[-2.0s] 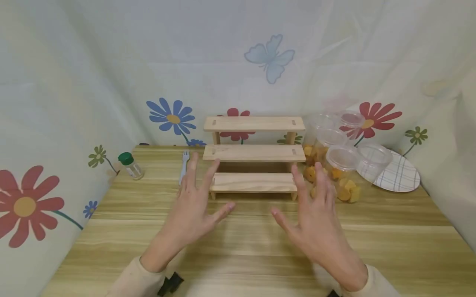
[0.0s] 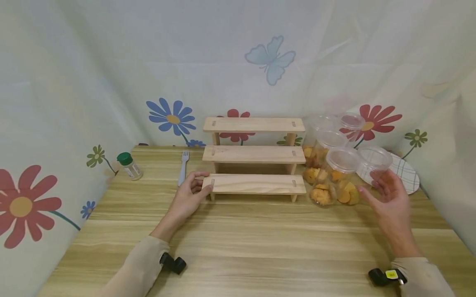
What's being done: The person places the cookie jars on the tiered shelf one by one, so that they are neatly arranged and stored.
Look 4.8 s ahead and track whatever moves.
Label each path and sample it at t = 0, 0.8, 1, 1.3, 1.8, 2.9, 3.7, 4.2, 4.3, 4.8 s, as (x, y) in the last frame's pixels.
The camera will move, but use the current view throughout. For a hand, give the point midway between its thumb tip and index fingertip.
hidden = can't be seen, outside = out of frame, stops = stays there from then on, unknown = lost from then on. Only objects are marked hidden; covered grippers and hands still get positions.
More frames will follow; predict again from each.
tall clear jar of round yellow cookies: (361, 175) (361, 175) (362, 175) (366, 172) (389, 160) (366, 87) (292, 81) (258, 84) (252, 84) (229, 89)
right hand: (359, 177) (348, 181) (348, 181) (353, 179) (375, 166) (348, 101) (282, 95) (252, 96) (246, 95) (224, 99)

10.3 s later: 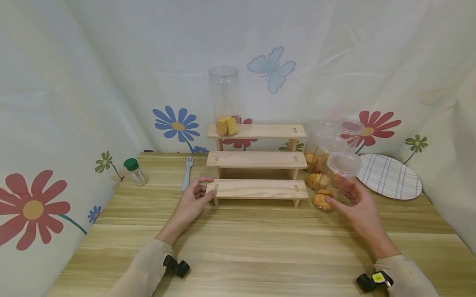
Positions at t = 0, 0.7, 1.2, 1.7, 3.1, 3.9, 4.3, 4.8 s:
tall clear jar of golden-brown cookies: (334, 181) (337, 179) (337, 173) (331, 154) (277, 102) (267, 102) stops
right hand: (324, 190) (328, 186) (327, 180) (321, 162) (270, 111) (262, 111) stops

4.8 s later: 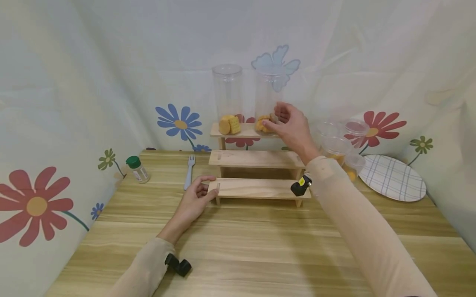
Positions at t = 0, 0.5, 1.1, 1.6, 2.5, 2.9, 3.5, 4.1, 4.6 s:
right hand: (265, 114) (278, 111) (324, 129) (359, 140) (353, 158) (349, 160) (347, 161) (342, 163) (342, 164)

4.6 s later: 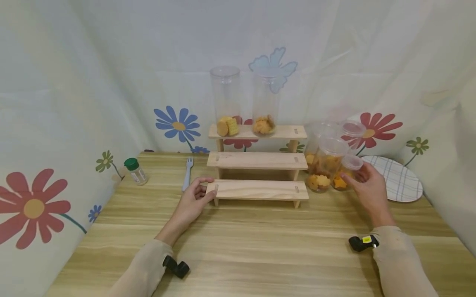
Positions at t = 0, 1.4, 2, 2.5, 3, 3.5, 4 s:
small clear jar of orange cookies: (346, 172) (365, 156) (367, 144) (347, 124) (313, 115) (299, 114) (297, 114)
right hand: (339, 165) (358, 150) (358, 137) (337, 118) (304, 108) (290, 107) (288, 108)

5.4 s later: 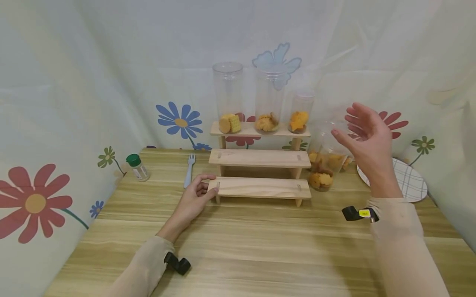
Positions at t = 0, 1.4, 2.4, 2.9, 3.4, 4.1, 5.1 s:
tall clear jar of flower-shaped cookies: (328, 163) (329, 163) (328, 162) (338, 152) (340, 141) (291, 130) (231, 135)
right hand: (335, 118) (321, 161) (320, 163) (328, 153) (330, 141) (285, 130) (226, 131)

